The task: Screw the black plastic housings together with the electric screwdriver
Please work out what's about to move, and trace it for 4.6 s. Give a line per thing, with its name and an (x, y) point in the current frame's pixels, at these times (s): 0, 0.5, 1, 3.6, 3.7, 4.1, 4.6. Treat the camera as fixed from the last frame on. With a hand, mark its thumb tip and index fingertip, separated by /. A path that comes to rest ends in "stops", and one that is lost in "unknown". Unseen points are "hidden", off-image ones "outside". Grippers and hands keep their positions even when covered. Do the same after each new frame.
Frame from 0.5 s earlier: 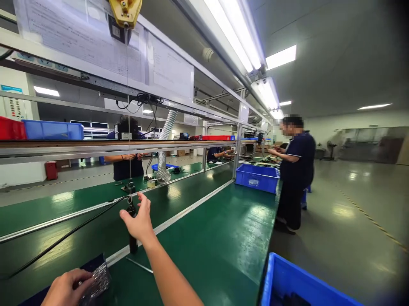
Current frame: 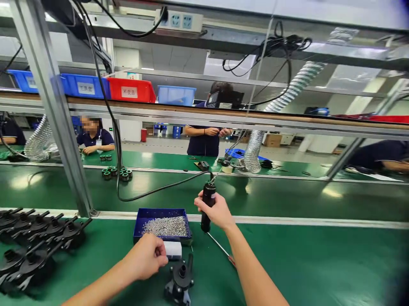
black electric screwdriver: (208, 206) (194, 233) (188, 239) (188, 239) (188, 239) (189, 235) (189, 235)
black plastic housing: (181, 282) (184, 294) (182, 298) hidden hidden (188, 286) (186, 284)
left hand: (190, 257)/(189, 261) (199, 278)/(190, 275) (198, 278)/(192, 273) unknown
right hand: (220, 197)/(224, 195) (224, 207)/(214, 206) (213, 213)/(205, 213) (206, 234)/(200, 219) (206, 234)/(201, 219) (225, 219)/(204, 214) (201, 229)/(200, 217)

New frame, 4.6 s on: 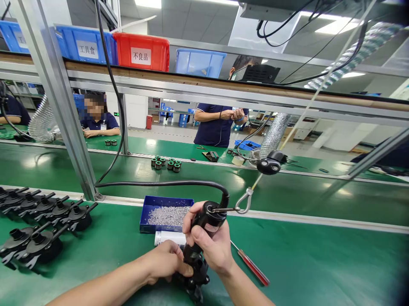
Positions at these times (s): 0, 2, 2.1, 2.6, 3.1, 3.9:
black electric screwdriver: (203, 232) (203, 236) (202, 237) (205, 236) (214, 239) (216, 238)
black plastic housing: (195, 277) (198, 290) (198, 290) (198, 290) (203, 287) (203, 288)
right hand: (218, 225)/(215, 210) (221, 221)/(220, 202) (219, 222)/(218, 204) (222, 224)/(219, 203) (233, 228)/(228, 205) (226, 227)/(227, 212)

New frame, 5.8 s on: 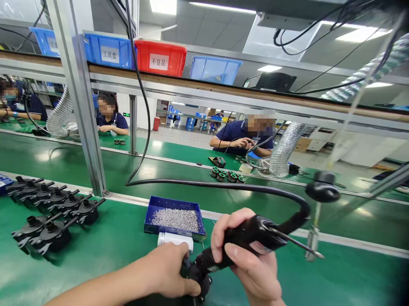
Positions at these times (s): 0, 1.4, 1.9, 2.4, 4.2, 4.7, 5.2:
black electric screwdriver: (235, 244) (221, 232) (218, 241) (215, 236) (203, 236) (207, 239) (211, 242)
black plastic housing: (196, 285) (220, 282) (220, 282) (220, 282) hidden hidden hidden
right hand: (250, 238)/(253, 227) (228, 239)/(234, 218) (229, 237)/(233, 224) (221, 240)/(227, 223) (241, 236)/(214, 211) unknown

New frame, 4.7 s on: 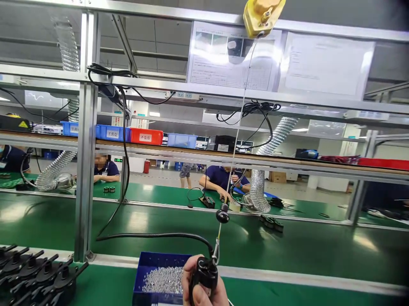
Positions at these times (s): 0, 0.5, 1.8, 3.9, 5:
black electric screwdriver: (201, 298) (205, 302) (200, 295) (239, 296) (215, 296)

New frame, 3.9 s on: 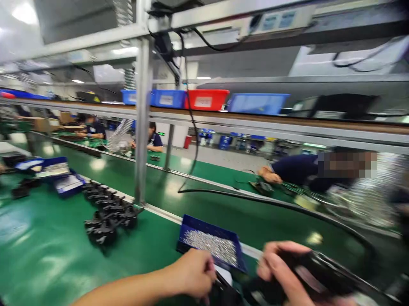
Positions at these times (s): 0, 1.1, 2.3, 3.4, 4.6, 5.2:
black electric screwdriver: (297, 279) (265, 265) (263, 266) (261, 256) (248, 272) (247, 278)
black plastic housing: (225, 296) outside outside outside outside outside
left hand: (244, 277)/(239, 273) (269, 302)/(252, 304) outside/(257, 303) outside/(256, 296) outside/(272, 297) outside
right hand: (284, 250)/(294, 246) (280, 245)/(280, 243) (279, 246)/(280, 244) (277, 243)/(278, 240) (262, 260)/(265, 255) (259, 267)/(262, 264)

